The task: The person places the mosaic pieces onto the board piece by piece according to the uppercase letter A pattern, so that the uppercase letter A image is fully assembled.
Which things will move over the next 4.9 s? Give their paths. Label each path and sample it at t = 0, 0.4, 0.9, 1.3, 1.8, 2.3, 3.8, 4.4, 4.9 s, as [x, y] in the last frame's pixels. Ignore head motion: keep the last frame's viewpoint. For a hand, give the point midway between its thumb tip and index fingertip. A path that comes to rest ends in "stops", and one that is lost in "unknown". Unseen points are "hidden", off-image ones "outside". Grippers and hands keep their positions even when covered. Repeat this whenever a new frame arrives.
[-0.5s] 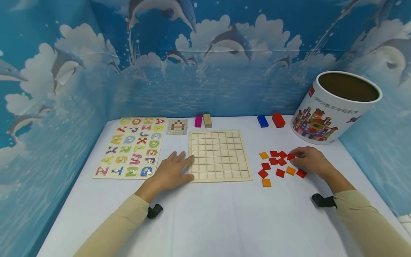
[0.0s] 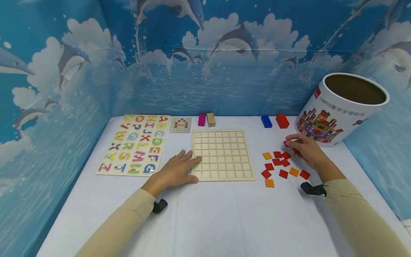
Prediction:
red square tile: [287, 143] [235, 131] [220, 131] [218, 132] stops
red square tile: [286, 156] [286, 156] [286, 156] [286, 156] [286, 156] [286, 156] [244, 131] [227, 138] [226, 140]
right hand: [290, 139] [243, 128] [226, 130] [223, 133] [230, 131] [290, 147] [251, 130] [232, 139] [266, 135]

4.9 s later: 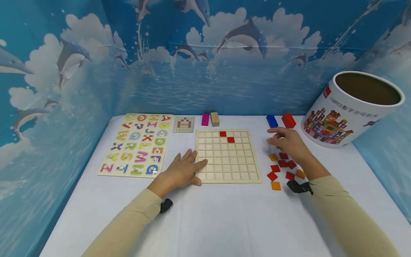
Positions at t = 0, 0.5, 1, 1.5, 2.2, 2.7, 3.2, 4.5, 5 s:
red square tile: [312, 177] [312, 177] [314, 176] [300, 148] [248, 140] [240, 146] stops
red square tile: [283, 156] [283, 156] [283, 156] [283, 156] [283, 156] [283, 156] [283, 156] [288, 151] [277, 142]
right hand: [273, 136] [314, 172] [314, 177] [304, 147] [255, 139] [245, 146] [270, 131] [293, 148] [283, 141]

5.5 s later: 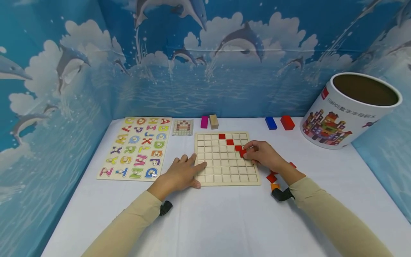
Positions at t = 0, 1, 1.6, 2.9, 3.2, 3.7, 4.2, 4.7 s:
red square tile: [293, 165] [293, 165] hidden [295, 156] [281, 147] [246, 157] [241, 161] [241, 162]
right hand: [249, 152] [279, 147] [254, 157] [294, 156] [284, 146] [252, 157] [247, 161] [278, 148]

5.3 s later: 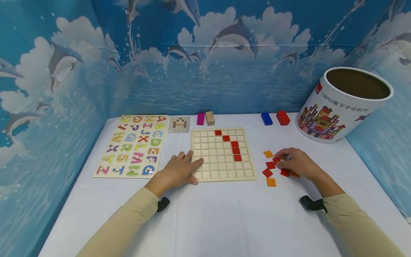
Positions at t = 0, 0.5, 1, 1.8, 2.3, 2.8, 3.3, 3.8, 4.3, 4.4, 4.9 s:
red square tile: [277, 160] [281, 156] [260, 136] [211, 138] stops
red square tile: [285, 173] [285, 173] [285, 173] [285, 173] [285, 173] [285, 173] [285, 171] [287, 167] [266, 135] [254, 134] [209, 142]
right hand: [280, 161] [282, 156] [264, 135] [217, 139] [246, 136] [279, 159] [287, 171] [287, 168] [268, 136] [258, 134] [215, 141]

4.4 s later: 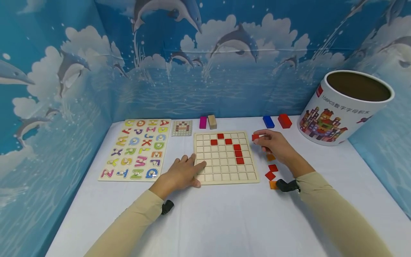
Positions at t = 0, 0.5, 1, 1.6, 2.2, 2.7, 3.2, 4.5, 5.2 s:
red square tile: [256, 137] [211, 145] [207, 148] stops
red square tile: [273, 168] [273, 168] [273, 168] [273, 168] [273, 168] [276, 167] [261, 150] [207, 155] [207, 155]
right hand: [260, 136] [218, 144] [216, 147] [272, 155] [277, 167] [280, 168] [265, 149] [226, 148] [276, 169]

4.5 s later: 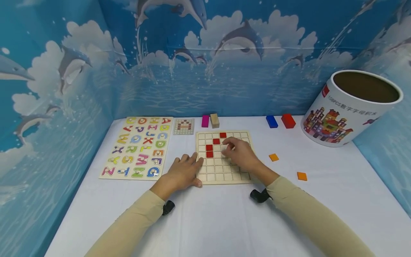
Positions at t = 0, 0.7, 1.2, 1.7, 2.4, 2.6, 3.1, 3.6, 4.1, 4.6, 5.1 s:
red square tile: [273, 176] [273, 176] [274, 175] [274, 174] [247, 154] [224, 155] [210, 160] stops
right hand: [229, 148] [280, 170] [277, 176] [277, 176] [252, 153] [231, 156] [218, 161] [249, 150] [306, 162] [291, 153] [277, 157]

